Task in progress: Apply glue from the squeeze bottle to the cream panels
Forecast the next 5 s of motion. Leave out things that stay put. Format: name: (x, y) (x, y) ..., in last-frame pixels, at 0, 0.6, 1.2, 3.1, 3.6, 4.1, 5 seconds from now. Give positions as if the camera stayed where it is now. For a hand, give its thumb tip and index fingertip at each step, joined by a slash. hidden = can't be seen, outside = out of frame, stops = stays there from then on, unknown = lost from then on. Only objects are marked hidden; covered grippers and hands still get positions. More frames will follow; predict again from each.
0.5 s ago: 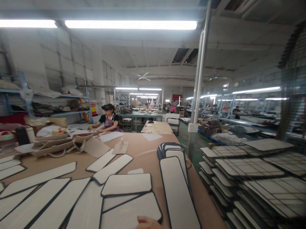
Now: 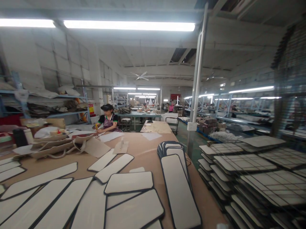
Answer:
translucent glue squeeze bottle: hidden outside outside hidden hidden outside (188, 204)
red nozzle cap: hidden outside (182, 219) (179, 186) (181, 183) (179, 180) (181, 182)

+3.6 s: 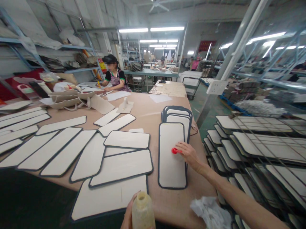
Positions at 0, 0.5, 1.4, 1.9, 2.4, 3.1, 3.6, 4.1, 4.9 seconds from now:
translucent glue squeeze bottle: hidden (145, 210) (177, 171) (175, 170) (162, 168) (169, 181) (177, 207) (180, 210) (180, 223)
red nozzle cap: (175, 151) (174, 148) (176, 149) (180, 141) (182, 128) (186, 142) (190, 150) (182, 178) (175, 189)
cream panel with dark trim: (172, 155) (172, 155) (172, 155) (172, 155) (172, 155) (184, 166) (192, 184) (189, 194) (183, 206)
right hand: (178, 151)/(174, 148) (175, 149)/(174, 147) (180, 153)/(174, 149) (184, 145)/(180, 137) (181, 134)/(182, 127) (185, 142)/(186, 139) (191, 147)/(190, 144) (184, 181)/(182, 174) (177, 192)/(176, 185)

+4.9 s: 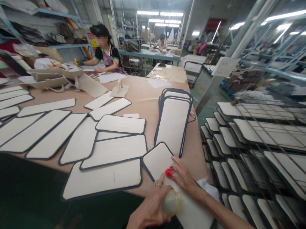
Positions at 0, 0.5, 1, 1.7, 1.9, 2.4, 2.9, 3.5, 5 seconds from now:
translucent glue squeeze bottle: (172, 202) (175, 204) (174, 203) (170, 196) (170, 195) (160, 190) (167, 195) (143, 194) (174, 192)
red nozzle cap: (169, 172) (167, 173) (167, 173) (167, 173) (167, 173) (167, 173) (167, 173) (169, 177) (163, 167)
left hand: (169, 227)/(174, 190) outside/(176, 195) outside/(174, 193) (168, 221)/(174, 185) (169, 220)/(172, 181) (165, 208)/(167, 175) (168, 217)/(172, 179) (147, 199)/(147, 173) (173, 213)/(176, 180)
right hand: (171, 175)/(170, 169) (173, 181)/(170, 168) (177, 172)/(174, 163) (177, 174)/(175, 157) (181, 176)/(178, 165) (182, 185)/(176, 175) (170, 175)/(165, 170) (169, 175)/(166, 163) (171, 171)/(163, 163)

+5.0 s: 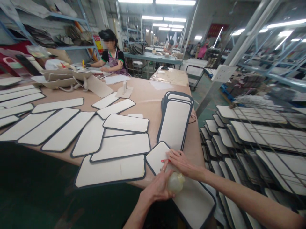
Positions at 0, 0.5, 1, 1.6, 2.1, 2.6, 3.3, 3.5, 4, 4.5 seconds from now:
translucent glue squeeze bottle: (175, 183) (173, 182) (168, 178) (156, 181) (134, 177) (146, 187) (165, 205) (164, 202) (173, 161) (160, 205)
red nozzle cap: (165, 162) (170, 161) (170, 161) (164, 164) (174, 161) (182, 155) (180, 162) (186, 157) (217, 163) (175, 164)
cream panel with dark trim: (179, 183) (179, 183) (179, 183) (179, 183) (179, 183) (179, 183) (180, 186) (179, 179) (195, 173) (195, 180)
left hand: (174, 200)/(177, 173) (172, 198)/(174, 173) (172, 195)/(170, 165) (155, 183)/(157, 167) (128, 178)/(133, 163) unknown
right hand: (173, 166)/(165, 159) (178, 152)/(177, 137) (174, 162)/(169, 161) (172, 165)/(166, 163) (176, 163)/(179, 162) (184, 158)/(185, 159) (183, 161)/(180, 159) (191, 158)/(187, 157) (219, 164)/(217, 162) (178, 165)/(176, 166)

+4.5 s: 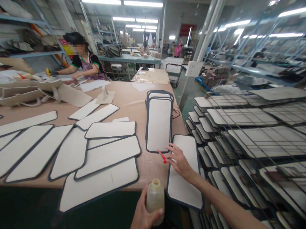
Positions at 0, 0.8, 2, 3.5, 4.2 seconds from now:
translucent glue squeeze bottle: (155, 202) (184, 181) (190, 178) hidden (179, 174)
red nozzle cap: (164, 158) (183, 160) (184, 159) (183, 158) (185, 154)
left hand: (162, 208)/(154, 181) (183, 201)/(186, 169) (184, 191)/(191, 171) unknown
right hand: (167, 159)/(166, 161) (185, 158)/(185, 160) (188, 157)/(184, 158) (194, 161)/(185, 160) (194, 157)/(188, 156)

